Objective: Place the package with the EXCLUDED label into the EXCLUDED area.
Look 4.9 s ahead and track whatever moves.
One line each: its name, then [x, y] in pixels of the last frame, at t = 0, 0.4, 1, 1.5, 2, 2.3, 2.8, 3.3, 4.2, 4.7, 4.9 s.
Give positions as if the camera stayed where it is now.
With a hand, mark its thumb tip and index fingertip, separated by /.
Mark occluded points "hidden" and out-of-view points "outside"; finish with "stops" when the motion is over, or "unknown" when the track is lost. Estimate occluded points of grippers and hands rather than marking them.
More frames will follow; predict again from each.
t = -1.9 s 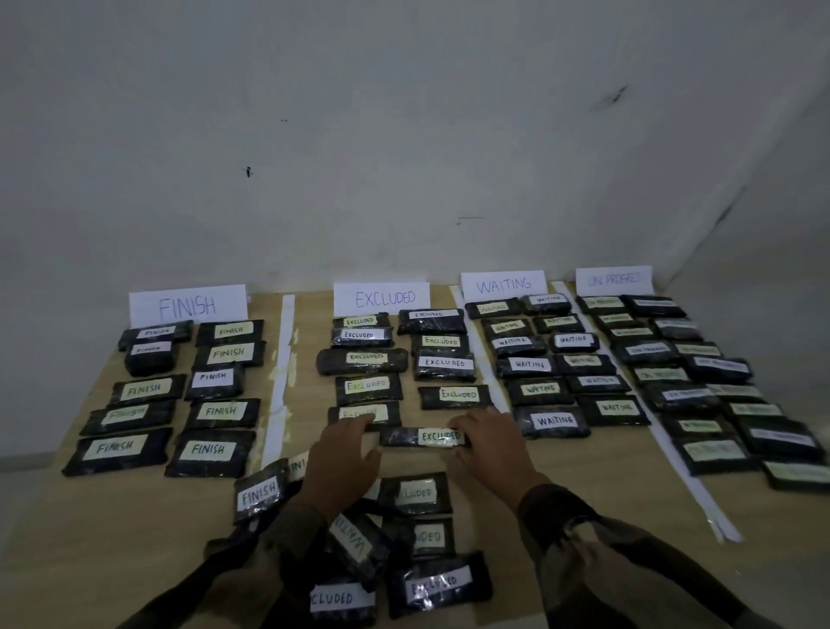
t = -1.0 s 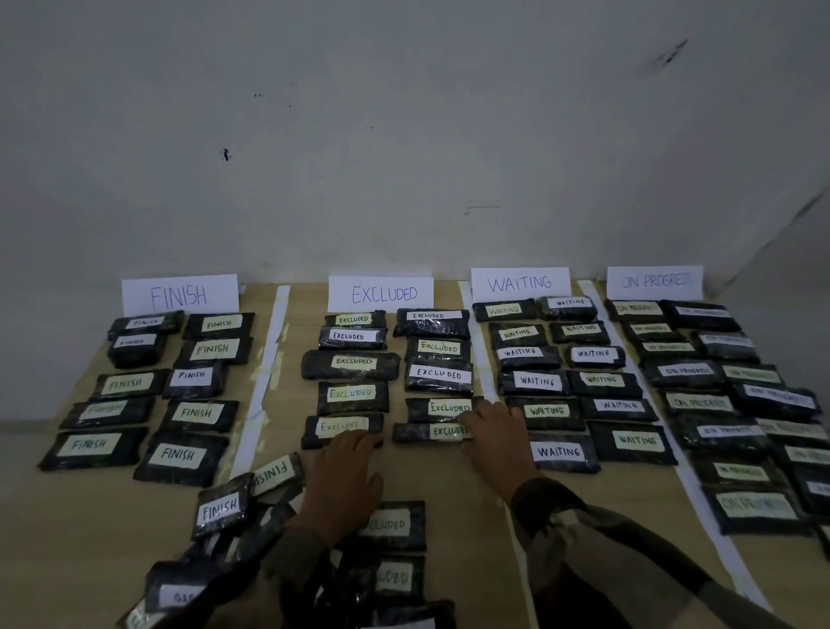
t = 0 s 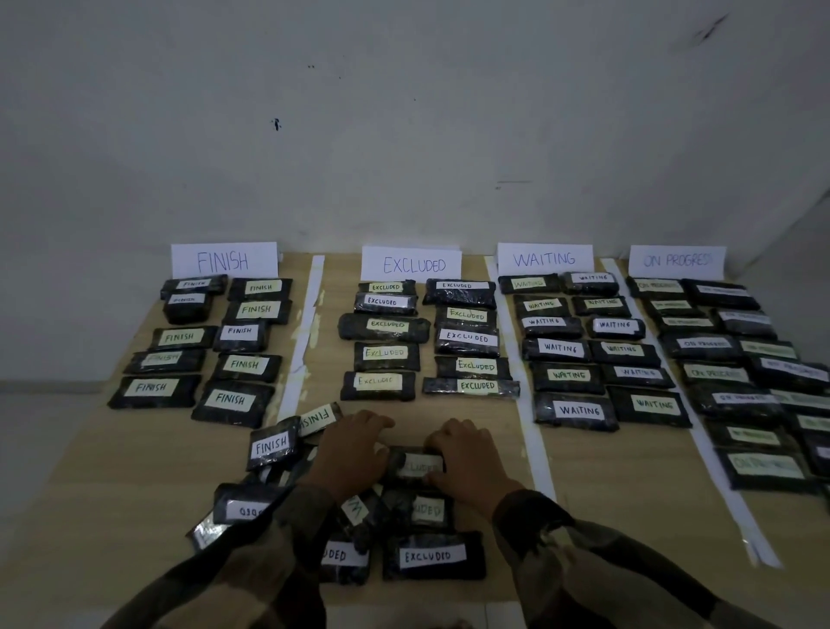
wide black package with yellow EXCLUDED label: [419, 466] [426, 442] [455, 424] [481, 420] stops
small black package with yellow EXCLUDED label: [420, 510] [420, 510] [420, 510] [420, 510] [420, 510] [420, 510] [424, 507] [446, 461] [394, 412] [386, 413] [384, 413]
left hand: [389, 444]/[392, 419] [395, 442]/[389, 405] [437, 417]/[425, 399] [435, 432]/[427, 395] [416, 430]/[419, 399] [388, 442]/[389, 416] [395, 471]/[399, 441] [420, 451]/[417, 430] [329, 414]/[319, 391] [321, 417]/[318, 387] [322, 418]/[320, 390]
right hand: [426, 472]/[429, 444] [445, 449]/[441, 434] [466, 447]/[467, 394] [495, 433]/[494, 393] [472, 434]/[475, 409] [426, 517]/[426, 474] [436, 515]/[439, 491] [464, 475]/[466, 458] [406, 421]/[402, 395] [380, 425]/[386, 413] [367, 457]/[381, 429]

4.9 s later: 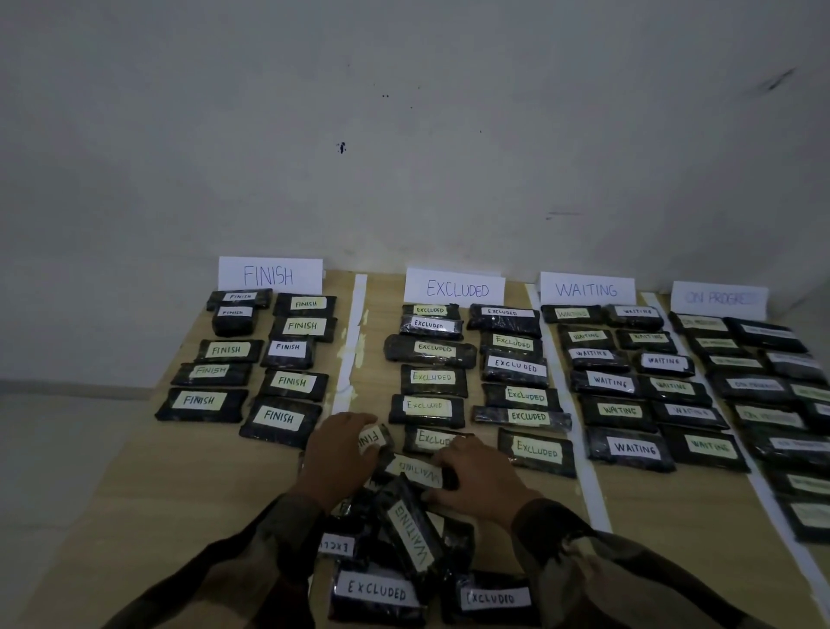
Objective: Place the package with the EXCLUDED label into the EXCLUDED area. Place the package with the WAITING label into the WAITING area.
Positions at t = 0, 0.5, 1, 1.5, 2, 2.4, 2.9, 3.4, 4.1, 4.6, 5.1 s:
flat black package with WAITING label: [416, 471] [425, 450] [444, 444] [543, 474] [687, 502] [737, 499] [722, 487] [730, 491] stops
black package with white EXCLUDED label: [494, 599] [494, 599] [494, 599] [494, 599] [494, 599] [494, 599] [494, 599] [494, 599] [505, 598] [554, 552] [543, 492]
left hand: [377, 442]/[374, 413] [395, 427]/[402, 414] [438, 462]/[452, 444] [549, 513]/[554, 504] [635, 522]/[619, 470] [669, 540]/[658, 493] [670, 556]/[652, 505] [597, 548]/[585, 499] [488, 594]/[480, 528] [524, 572]/[525, 505] [511, 513]/[508, 458]
right hand: [423, 487]/[433, 457] [451, 452]/[445, 431] [457, 456]/[462, 419] [547, 509]/[557, 459] [714, 530]/[698, 476] [766, 518]/[741, 473] [757, 516]/[728, 472] [659, 527]/[630, 505] [531, 618]/[513, 564] [585, 575]/[562, 531] [566, 506]/[557, 463]

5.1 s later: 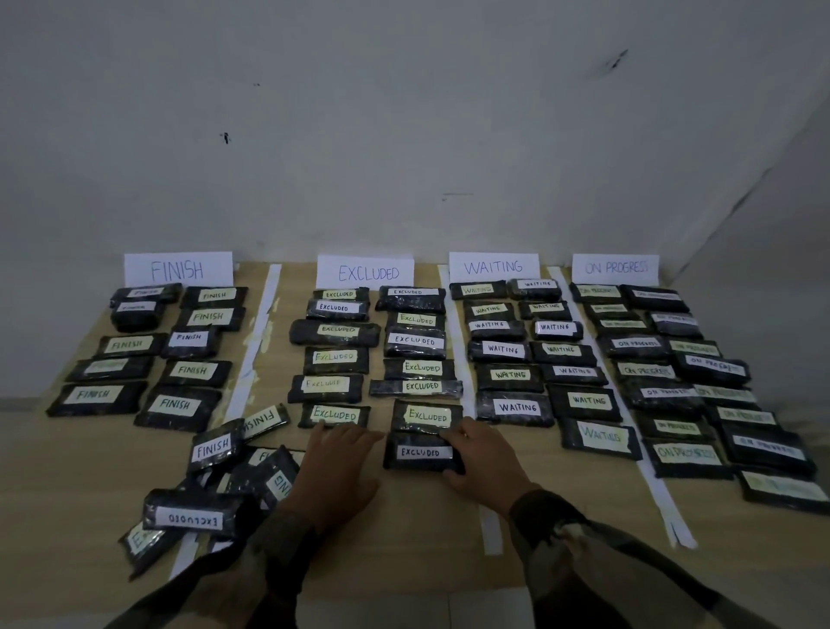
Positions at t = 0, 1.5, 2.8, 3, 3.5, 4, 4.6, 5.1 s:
black package with yellow WAITING label: [281, 482] [284, 447] [484, 452] [511, 452] [517, 451] [519, 442] stops
left hand: [384, 471]/[386, 422] [269, 465]/[268, 433] [448, 488]/[442, 438] [470, 492]/[465, 445] [484, 480]/[477, 437] [476, 484]/[472, 442] [332, 494]/[328, 459] [251, 515]/[260, 470]
right hand: [442, 463]/[440, 426] [305, 456]/[275, 422] [493, 473]/[493, 422] [522, 471]/[517, 423] [536, 484]/[529, 452] [539, 480]/[534, 451] [377, 509]/[366, 470] [328, 520]/[327, 468]

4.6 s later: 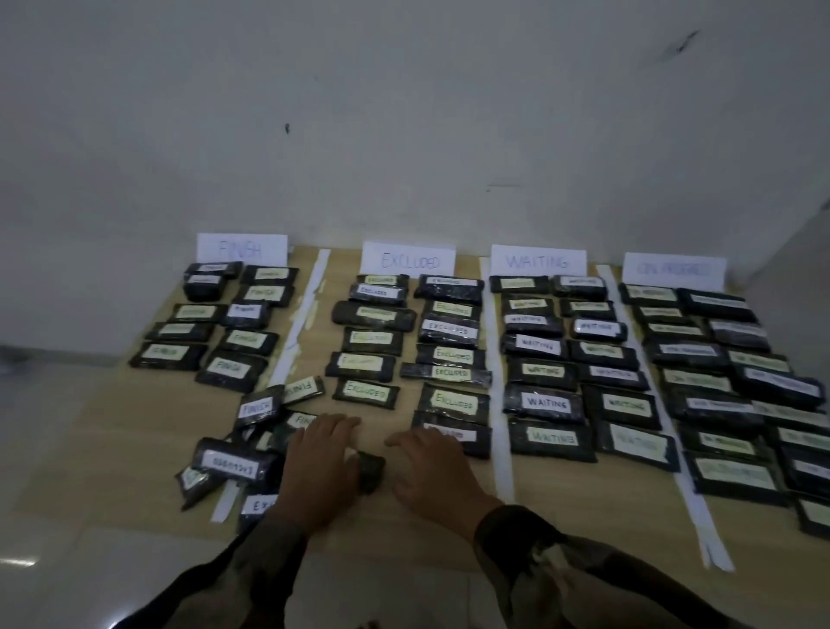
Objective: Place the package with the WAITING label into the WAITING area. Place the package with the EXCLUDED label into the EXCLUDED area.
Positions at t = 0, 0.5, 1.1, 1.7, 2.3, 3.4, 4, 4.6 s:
cylindrical black package with WAITING label: [348, 467] [326, 459] [347, 393] [317, 388] [465, 437] [621, 490] [633, 485] [633, 485]
left hand: [355, 459]/[355, 428] [284, 468]/[295, 430] [332, 415]/[337, 385] [317, 381]/[319, 378] [419, 464]/[415, 416] [553, 520]/[546, 468] [487, 528]/[477, 471] [284, 504]/[287, 467]
right hand: [394, 478]/[388, 442] [351, 484]/[354, 437] [354, 410]/[335, 364] [329, 414]/[341, 373] [493, 470]/[495, 431] [659, 520]/[641, 478] [559, 518]/[540, 478] [354, 509]/[347, 466]

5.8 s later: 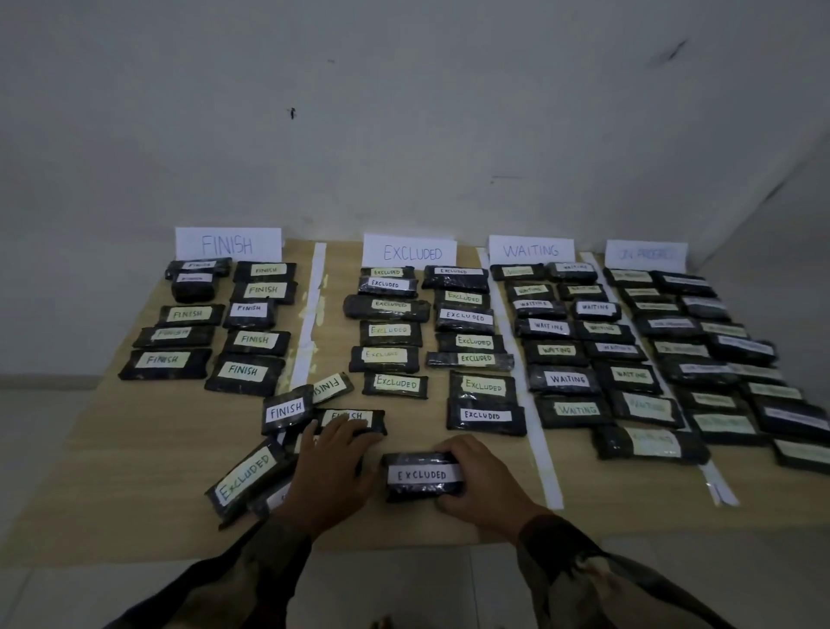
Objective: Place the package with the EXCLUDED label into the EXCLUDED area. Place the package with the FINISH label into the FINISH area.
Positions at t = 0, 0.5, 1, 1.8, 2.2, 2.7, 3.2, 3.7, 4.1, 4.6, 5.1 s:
thick black package with white EXCLUDED label: [423, 475] [499, 459] [505, 454] [493, 449] [493, 449] [493, 449] [493, 449] [493, 449] hidden hidden hidden
long black package with FINISH label: [348, 421] [348, 421] [348, 421] [348, 421] [360, 420] [385, 421] [360, 409] [300, 408] [210, 400] [146, 395] [153, 394]
left hand: [374, 469]/[378, 443] [419, 475]/[428, 440] [426, 464]/[430, 424] [309, 461]/[308, 425] [321, 456]/[325, 424] [338, 434]/[342, 404] [341, 410]/[342, 392] [261, 417]/[251, 384] [185, 469]/[158, 435] [163, 486]/[139, 453] [188, 459]/[168, 428]
right hand: [438, 495]/[436, 452] [510, 481]/[511, 432] [486, 463]/[483, 431] [361, 429]/[353, 401] [382, 425]/[368, 408] [408, 436]/[394, 415] [385, 419]/[367, 393] [319, 422]/[313, 385] [226, 414]/[229, 378] [164, 408]/[172, 380] [199, 374]/[206, 365]

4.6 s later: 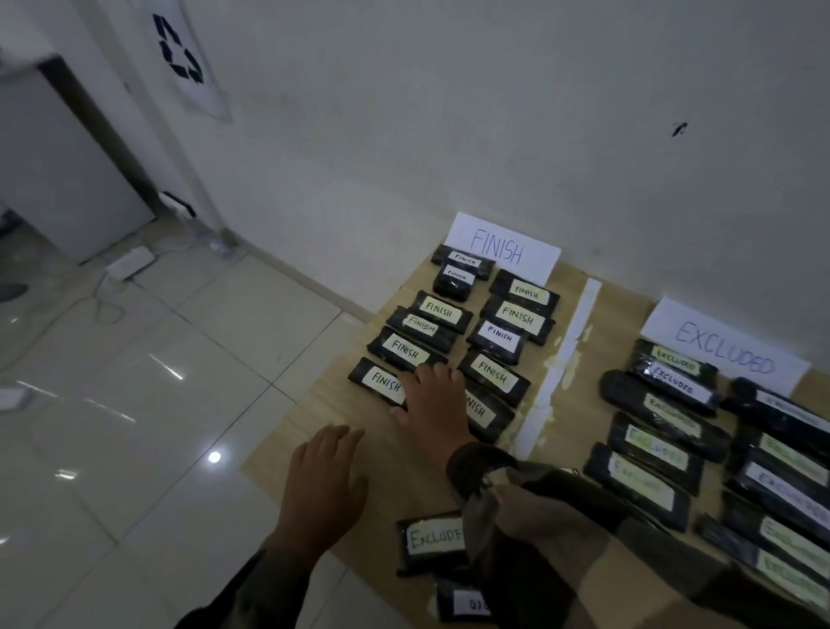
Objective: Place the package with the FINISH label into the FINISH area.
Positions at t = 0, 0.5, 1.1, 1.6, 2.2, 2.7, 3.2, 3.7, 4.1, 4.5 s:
small black package with yellow FINISH label: [557, 484] [557, 484] [557, 484] [595, 507] [599, 508] [572, 492] [479, 445] [440, 431] [449, 438] [450, 444]
left hand: [365, 484]/[359, 438] [395, 475]/[390, 430] [499, 492]/[493, 459] [567, 504]/[581, 457] [575, 498]/[566, 467] [532, 468]/[534, 458] [426, 466]/[419, 423] [390, 473]/[387, 433] [401, 468]/[398, 424] [428, 483]/[427, 438]
right hand: [392, 405]/[407, 378] [438, 398]/[447, 389] [558, 490]/[546, 453] [621, 515]/[598, 467] [600, 495]/[599, 462] [571, 517]/[581, 464] [474, 464]/[495, 425] [435, 448]/[455, 417] [447, 447]/[469, 411] [486, 497]/[510, 462]

